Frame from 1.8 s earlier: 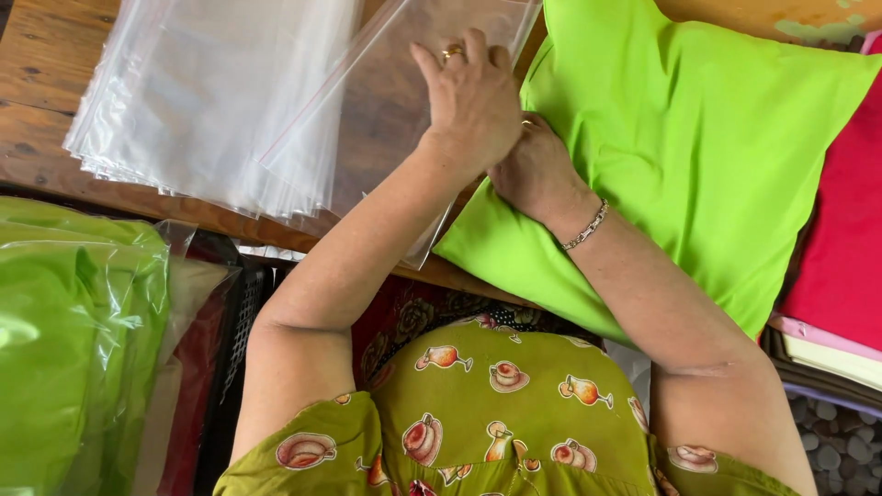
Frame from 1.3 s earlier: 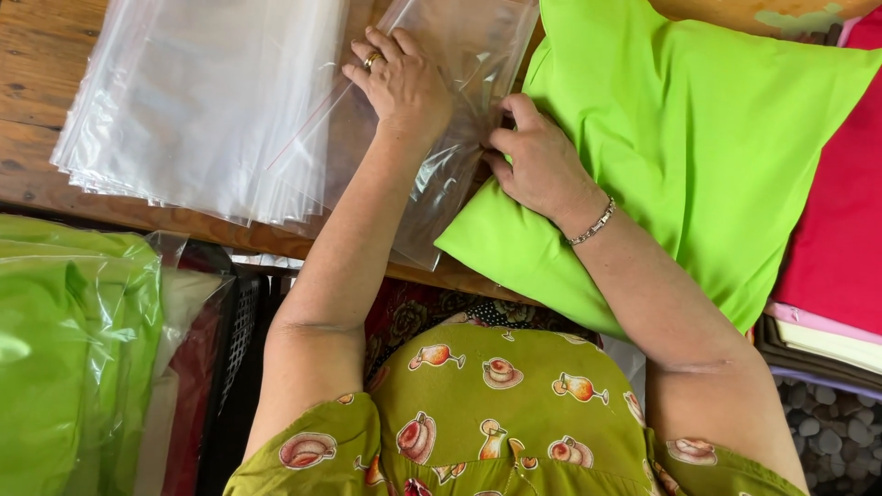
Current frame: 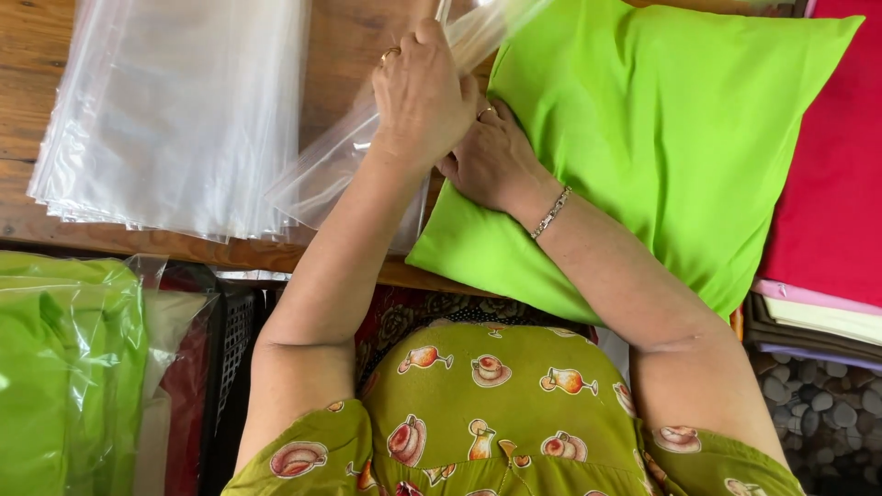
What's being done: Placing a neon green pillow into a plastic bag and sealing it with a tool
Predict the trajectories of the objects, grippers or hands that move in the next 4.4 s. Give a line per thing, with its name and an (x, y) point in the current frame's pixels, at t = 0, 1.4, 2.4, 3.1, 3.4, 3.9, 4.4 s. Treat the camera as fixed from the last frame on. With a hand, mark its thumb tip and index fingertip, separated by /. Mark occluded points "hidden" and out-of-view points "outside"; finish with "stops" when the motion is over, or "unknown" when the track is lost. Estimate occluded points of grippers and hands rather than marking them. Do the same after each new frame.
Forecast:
neon green pillow: (634, 158) (634, 158) (634, 158) (634, 158) (658, 151) (657, 147) (672, 191)
clear plastic zip bag: (393, 124) (416, 111) (424, 105) (424, 102) (429, 98) (411, 105) (414, 109)
left hand: (463, 76)/(434, 50) (498, 124)/(491, 130) (499, 106)/(491, 115) (519, 117)/(477, 115) (554, 134)/(490, 103) (539, 164)/(487, 101) (497, 151)/(499, 115)
right hand: (430, 152)/(432, 113) (504, 103)/(515, 127) (503, 106)/(511, 108) (551, 76)/(564, 80) (603, 83)/(672, 13) (631, 84)/(668, 80) (553, 261)/(563, 202)

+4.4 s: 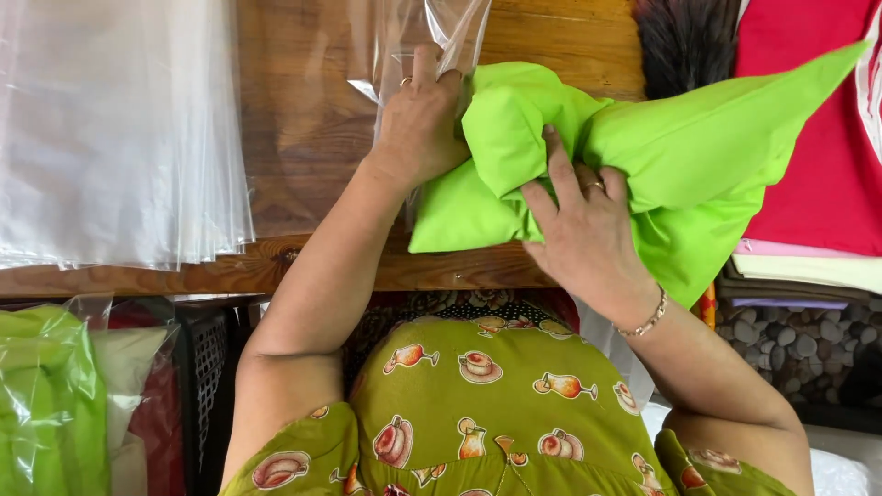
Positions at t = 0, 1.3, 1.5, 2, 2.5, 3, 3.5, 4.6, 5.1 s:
neon green pillow: (634, 158) (664, 144) (667, 128) (645, 124) (642, 115) (625, 115) (645, 127) (639, 101) (649, 87)
clear plastic zip bag: (361, 103) (425, 90) (410, 98) (381, 104) (402, 100) (385, 105) (378, 110) (444, 85) (474, 40)
left hand: (454, 138)/(452, 101) (513, 114)/(553, 62) (525, 126)/(539, 37) (490, 75)/outside (558, 144)/(554, 59) (509, 112)/(493, 18) (497, 103)/outside (516, 161)/(490, 123) (494, 107)/(486, 104)
right hand: (525, 246)/(528, 185) (595, 167)/(538, 124) (578, 139)/(544, 100) (510, 177)/(497, 110) (524, 179)/(511, 116) (535, 231)/(575, 73) (594, 180)/(547, 151) (631, 87)/(615, 40) (657, 61)/(637, 27)

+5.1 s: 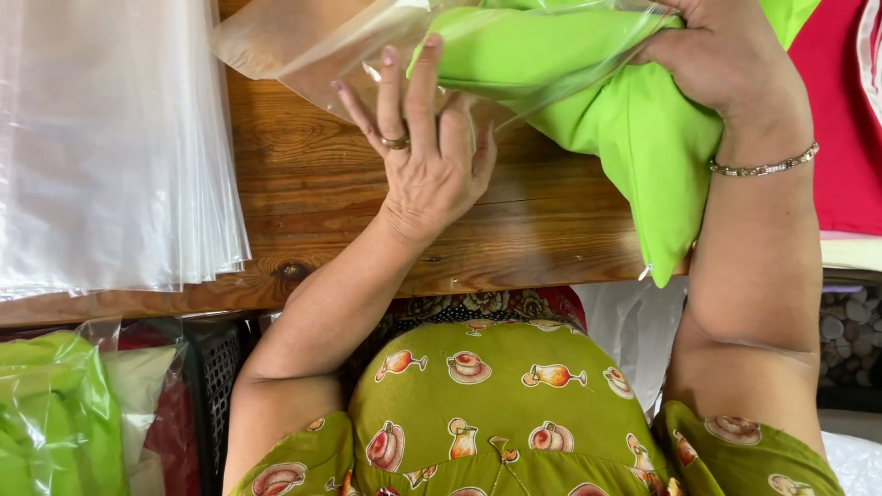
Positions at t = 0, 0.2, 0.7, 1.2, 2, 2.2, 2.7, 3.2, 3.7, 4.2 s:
neon green pillow: (627, 83) (632, 85) (639, 89) (615, 92) (596, 93) (599, 79) (561, 90) (572, 93) (571, 95) (551, 115)
clear plastic zip bag: (448, 48) (458, 42) (470, 52) (448, 61) (457, 33) (422, 42) (398, 63) (413, 66) (409, 70) (432, 86)
left hand: (473, 113)/(464, 111) (472, 88)/(411, 56) (497, 142)/(499, 118) (487, 105)/(417, 59) (470, 110)/(445, 73) (504, 147)/(504, 138) (530, 187)/(532, 186) (545, 298)/(553, 221) (522, 123)/(490, 43) (586, 206)/(576, 118)
right hand: (635, 55)/(612, 22) (638, 65)/(616, 15) (653, 68)/(636, 24) (620, 74)/(605, 41) (653, 51)/(665, 9) (596, 42)/(607, 3) (538, 102)/outside (585, 161)/outside (589, 175)/(559, 135) (622, 140)/(618, 112)

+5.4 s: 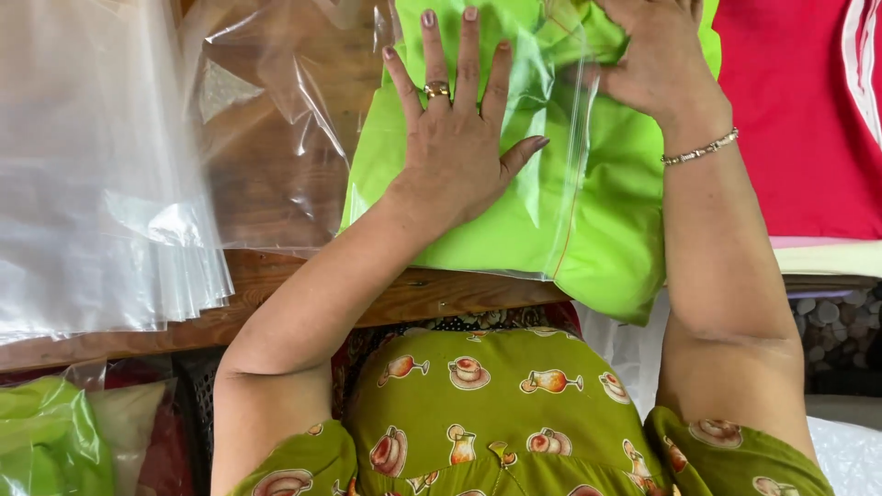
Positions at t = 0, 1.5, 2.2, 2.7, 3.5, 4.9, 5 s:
neon green pillow: (524, 138) (454, 127) (442, 117) (383, 121) (386, 104) (399, 92) (383, 105)
clear plastic zip bag: (393, 124) (355, 117) (348, 115) (326, 116) (338, 113) (416, 99) (401, 105)
left hand: (551, 136)/(506, 38) (546, 129)/(536, 32) (524, 106)/(486, 6) (535, 115)/(515, 20) (543, 117)/(494, 18) (554, 132)/(525, 45) (577, 160)/(545, 66)
right hand: (565, 78)/outside (488, 174)/(496, 199) (561, 131)/(625, 49) (495, 179)/(492, 168) (576, 28)/(544, 4) (623, 22)/outside (569, 19)/(487, 12)

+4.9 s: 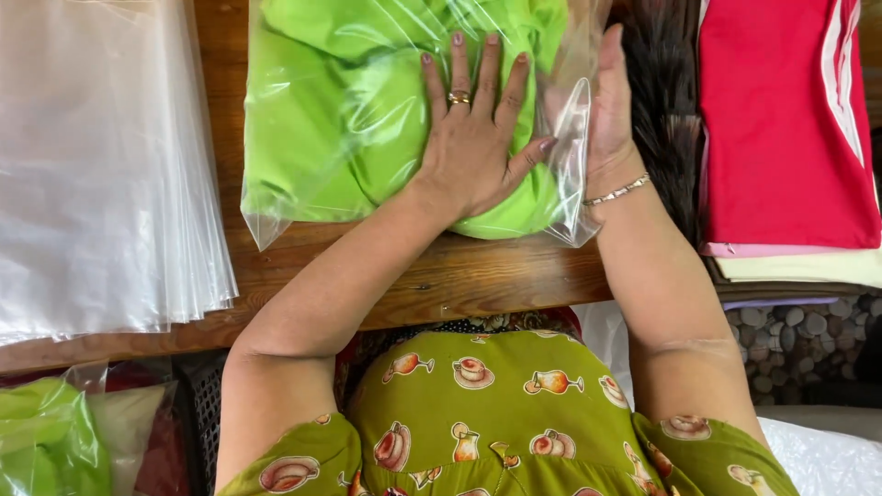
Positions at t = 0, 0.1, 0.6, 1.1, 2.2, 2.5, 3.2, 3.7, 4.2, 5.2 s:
neon green pillow: (404, 96) (388, 109) (471, 102) (483, 107) (478, 119) (454, 114) (432, 120) (449, 112) (450, 119) (426, 109)
clear plastic zip bag: (420, 103) (406, 108) (498, 106) (503, 111) (498, 120) (461, 114) (453, 119) (489, 111) (483, 120) (459, 109)
left hand: (553, 137)/(526, 54) (576, 164)/(545, 74) (526, 94)/(465, 17) (524, 91)/(456, 9) (492, 58)/outside (488, 67)/outside (487, 63)/outside (470, 59)/(430, 0) (556, 158)/(521, 82) (523, 124)/(479, 53)
right hand: (620, 32)/outside (570, 28)/(490, 21) (758, 8)/(673, 1) (643, 114)/(614, 106) (741, 34)/(640, 28) (639, 16)/outside (568, 68)/(561, 48) (716, 62)/(703, 101) (675, 135)/(624, 112) (623, 102)/(624, 91)

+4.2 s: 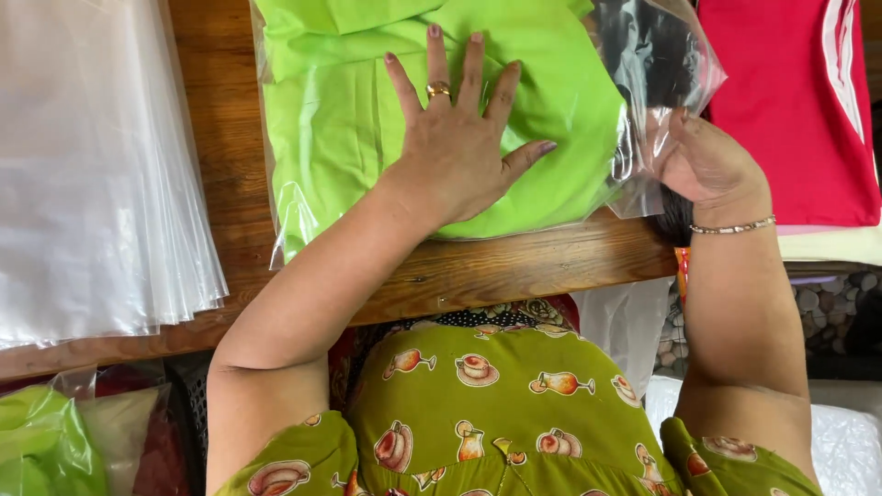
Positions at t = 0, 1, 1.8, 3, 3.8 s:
neon green pillow: (441, 103) (416, 93) (462, 74) (373, 114) hidden
clear plastic zip bag: (475, 103) (451, 92) (483, 73) (401, 116) (404, 127)
left hand: (553, 142)/(515, 62) (518, 107)/(470, 31) (477, 76)/outside (496, 110)/(448, 30) unknown
right hand: (675, 114)/(621, 92) (621, 80)/(622, 69) (603, 101)/(606, 40) (599, 144)/(596, 145) (682, 24)/(600, 69)

